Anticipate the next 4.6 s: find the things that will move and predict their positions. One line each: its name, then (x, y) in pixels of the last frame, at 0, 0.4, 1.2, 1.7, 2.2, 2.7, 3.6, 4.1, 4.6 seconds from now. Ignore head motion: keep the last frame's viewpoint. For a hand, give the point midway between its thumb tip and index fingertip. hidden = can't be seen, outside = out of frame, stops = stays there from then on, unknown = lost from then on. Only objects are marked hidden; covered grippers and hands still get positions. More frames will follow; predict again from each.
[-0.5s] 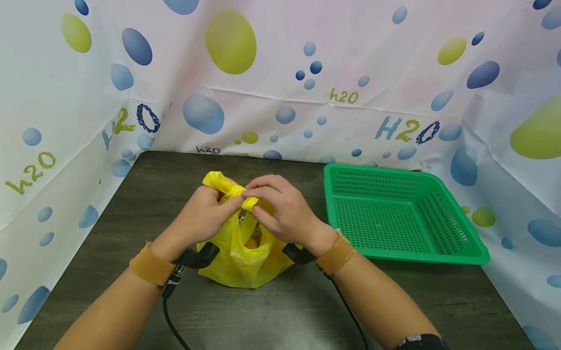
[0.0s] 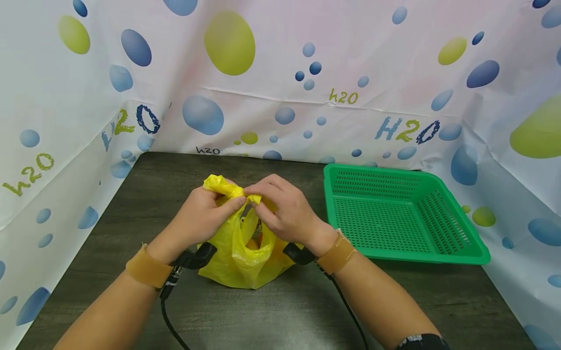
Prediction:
left hand: (242, 197) (240, 194) (236, 184) (235, 189) (224, 188) (216, 192) (212, 188) (212, 187) (208, 190)
right hand: (250, 197) (255, 194) (272, 194) (278, 196) (290, 208) (294, 222) (295, 241) (298, 246) (305, 254)

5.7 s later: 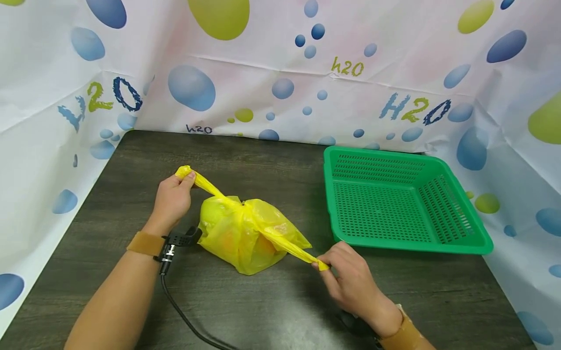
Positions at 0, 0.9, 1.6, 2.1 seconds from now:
left hand: (192, 177) (185, 181) (181, 174) unknown

